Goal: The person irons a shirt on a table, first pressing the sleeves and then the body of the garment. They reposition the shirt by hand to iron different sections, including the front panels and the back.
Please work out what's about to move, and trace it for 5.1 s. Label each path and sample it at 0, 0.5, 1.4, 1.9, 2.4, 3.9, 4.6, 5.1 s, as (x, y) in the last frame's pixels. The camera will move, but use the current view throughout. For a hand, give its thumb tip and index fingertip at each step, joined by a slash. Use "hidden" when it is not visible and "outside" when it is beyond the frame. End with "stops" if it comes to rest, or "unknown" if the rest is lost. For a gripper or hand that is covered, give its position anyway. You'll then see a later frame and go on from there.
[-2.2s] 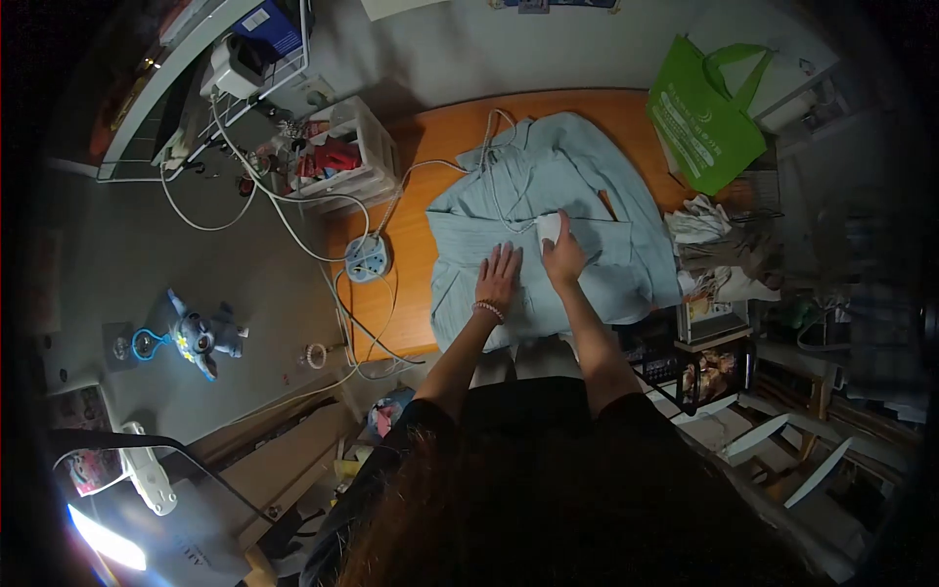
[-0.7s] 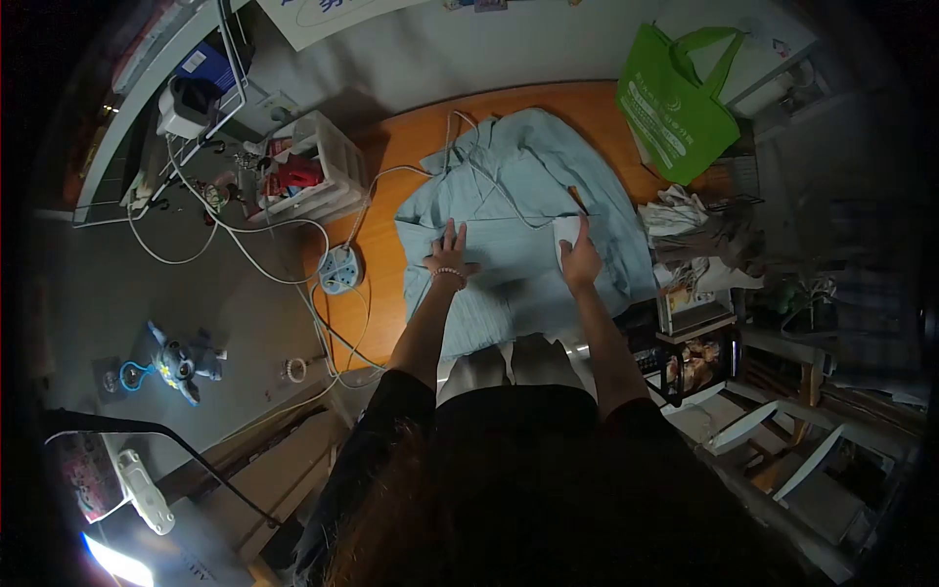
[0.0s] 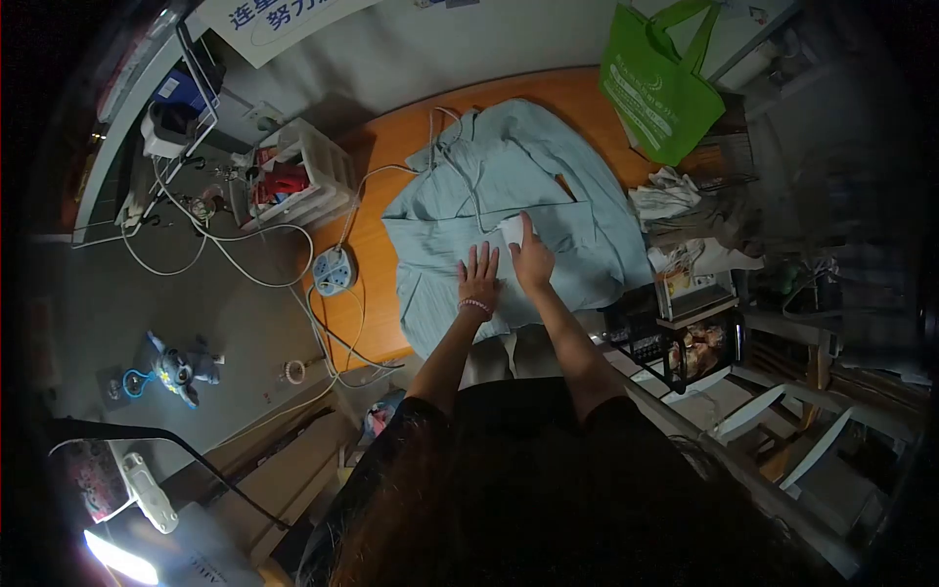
white corded iron: (515, 232) (551, 225) (549, 222) (541, 216) (503, 222) (522, 226) (499, 238) (498, 218)
left hand: (501, 284)/(494, 249) (502, 284)/(494, 250) (506, 288)/(498, 255) (503, 287)/(483, 257) (498, 302)/(492, 271) stops
right hand: (513, 247)/(527, 214) (545, 237)/(564, 207) (545, 231)/(562, 199) (536, 226)/(554, 194) (502, 233)/(513, 199) (522, 234)/(534, 201) (497, 246)/(511, 211) (497, 228)/(506, 194)

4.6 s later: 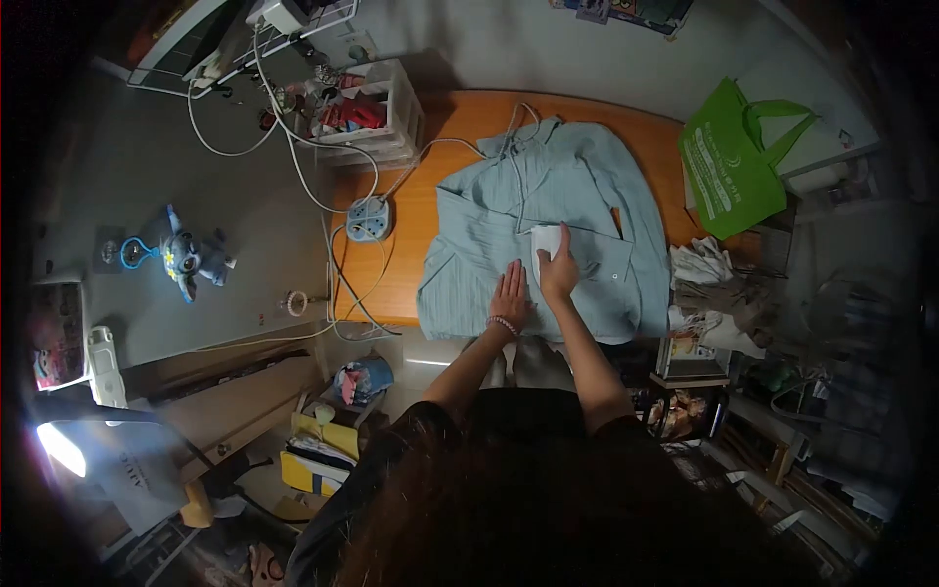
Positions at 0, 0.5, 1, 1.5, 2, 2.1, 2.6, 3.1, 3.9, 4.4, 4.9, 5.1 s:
white corded iron: (546, 247) (550, 227) (587, 227) (512, 233) (560, 232) (567, 234) (602, 232) (690, 243) (705, 243) (702, 255) (645, 245) (644, 247)
left hand: (532, 305)/(523, 267) (532, 307)/(523, 268) (516, 289)/(515, 259) (499, 281)/(491, 248) (498, 282)/(489, 249) (498, 282)/(490, 249) (515, 269)/(523, 242) (557, 276)/(550, 234) (609, 280)/(617, 262) (567, 248)/(566, 242) (457, 277)/(474, 261) (355, 296)/(354, 280)
right hand: (541, 253)/(566, 225) (546, 236)/(567, 208) (583, 218)/(614, 200) (507, 245)/(528, 214) (554, 242)/(577, 213) (561, 243)/(586, 215) (611, 222)/(634, 206) (702, 236)/(703, 212) (713, 239)/(712, 219) (712, 247)/(712, 228) (656, 234)/(661, 210) (654, 238)/(661, 215)

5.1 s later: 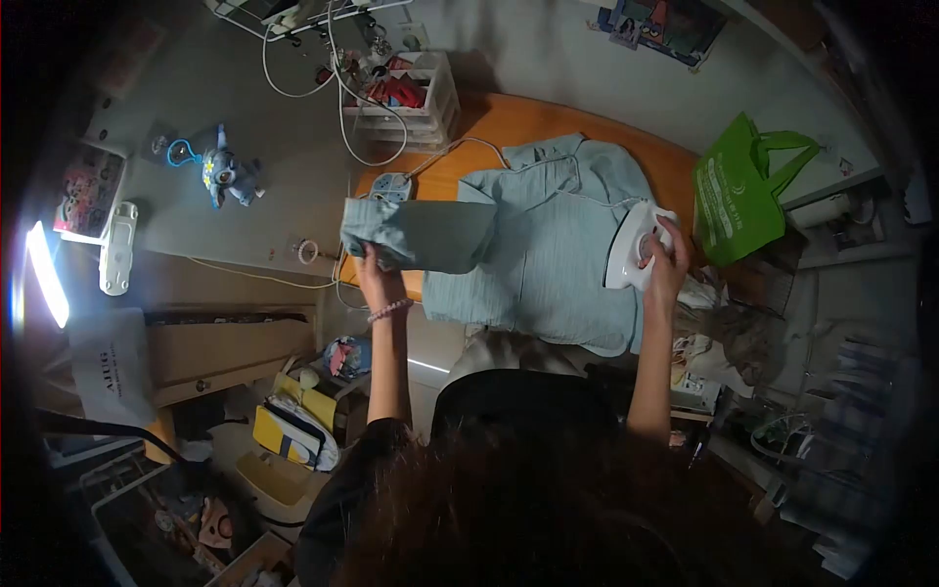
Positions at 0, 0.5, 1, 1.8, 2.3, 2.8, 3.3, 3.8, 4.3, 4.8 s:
white corded iron: (637, 245) (674, 208) (641, 204) (640, 237) (788, 176) (780, 319) (746, 287) (729, 280) (706, 255) (669, 237)
left hand: (363, 241)/(365, 230) (389, 259)/(392, 246) (473, 239)/(482, 230) (524, 260)/(537, 232) (528, 172)/(524, 164) (524, 139)/(516, 136) (525, 158)/(518, 133) (557, 214)/(561, 188) (552, 261)/(562, 235) (553, 198)/(579, 173)
right hand: (647, 238)/(656, 217) (694, 205)/(706, 190) (656, 201)/(657, 176) (648, 238)/(652, 211) (809, 205)/(830, 183) (809, 364)/(836, 366) (768, 303)/(787, 299) (745, 296)/(762, 277) (725, 263)/(737, 233) (683, 251)/(695, 204)

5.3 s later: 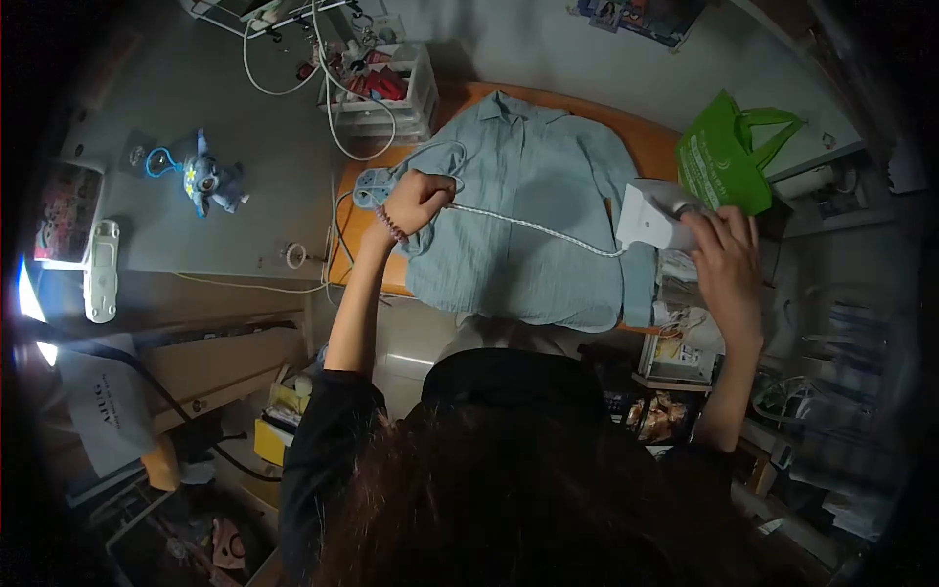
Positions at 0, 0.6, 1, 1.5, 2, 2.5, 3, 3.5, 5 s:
white corded iron: (659, 220) (622, 215) (533, 221) (457, 251) (439, 260) (449, 248) (462, 243) (462, 250) (468, 211)
left hand: (444, 197)/(443, 203) (443, 292)/(432, 258) (433, 266)/(417, 234) (438, 295)/(410, 254) (441, 297)/(409, 258) (451, 311)/(435, 275) (453, 313)/(442, 276) (455, 319)/(447, 280) (452, 331)/(439, 287)
right hand: (699, 252)/(687, 222) (651, 240)/(642, 234) (554, 230)/(544, 191) (451, 247)/(462, 227) (434, 269)/(445, 251) (442, 256)/(456, 236) (455, 250)/(469, 235) (455, 255)/(471, 246) (461, 215)/(478, 209)

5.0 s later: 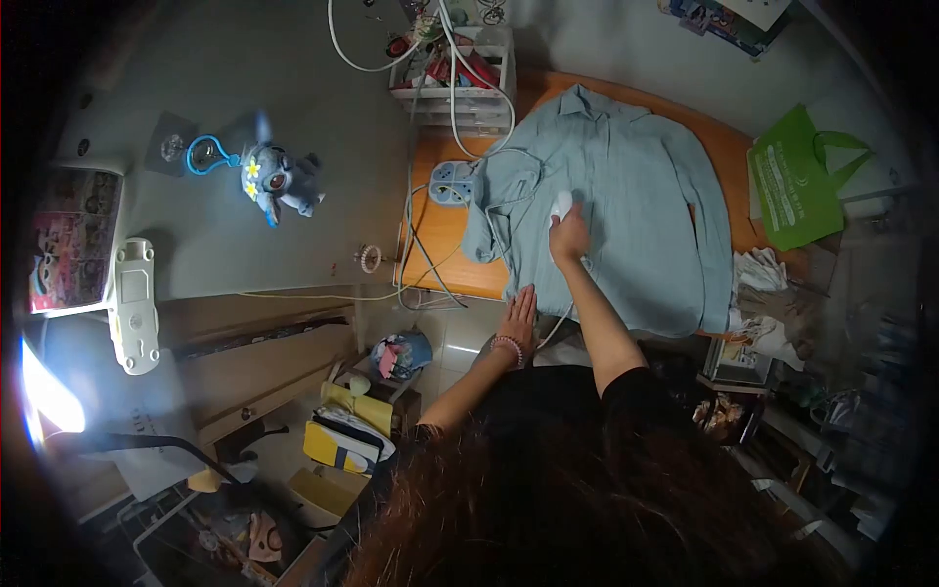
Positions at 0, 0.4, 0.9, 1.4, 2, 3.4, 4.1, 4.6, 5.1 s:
white corded iron: (562, 213) (566, 206) (561, 252) (586, 302) (737, 367) (655, 276) (667, 273) (687, 284) (685, 276)
left hand: (544, 339)/(532, 293) (544, 341)/(532, 293) (534, 338)/(531, 290) (529, 304)/(535, 273) (545, 289)/(553, 264) (606, 290)/(623, 263) unknown
right hand: (555, 217)/(572, 212) (559, 211)/(574, 207) (555, 259)/(571, 254) (586, 297)/(603, 299) (759, 381)/(757, 372) (648, 279)/(667, 276) (656, 277)/(679, 267) (680, 281)/(702, 274) (677, 279)/(695, 275)

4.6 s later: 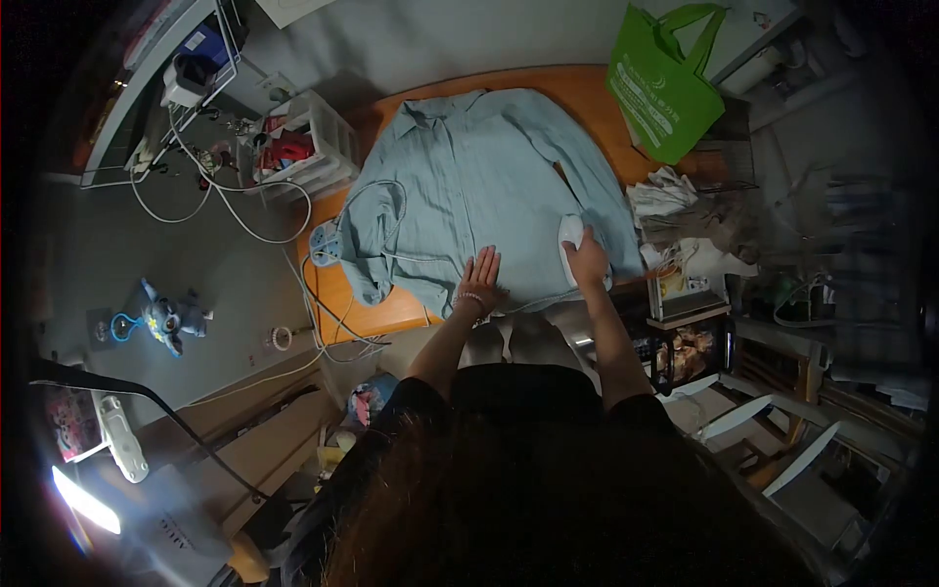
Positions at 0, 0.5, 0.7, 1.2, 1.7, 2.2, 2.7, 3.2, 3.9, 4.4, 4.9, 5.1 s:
white corded iron: (575, 244) (567, 238) (525, 247) (523, 250) (573, 246) (546, 254) (525, 256) (580, 253) (576, 251) (566, 247) (573, 250) (577, 249)
right hand: (565, 245)/(588, 227) (559, 245)/(579, 231) (520, 254)/(538, 240) (516, 258)/(534, 242) (563, 249)/(585, 236) (540, 256)/(559, 245) (518, 264)/(537, 249) (570, 253)/(592, 243) (566, 253)/(590, 244) (558, 250)/(580, 241) (564, 253)/(584, 245) (567, 250)/(589, 242)

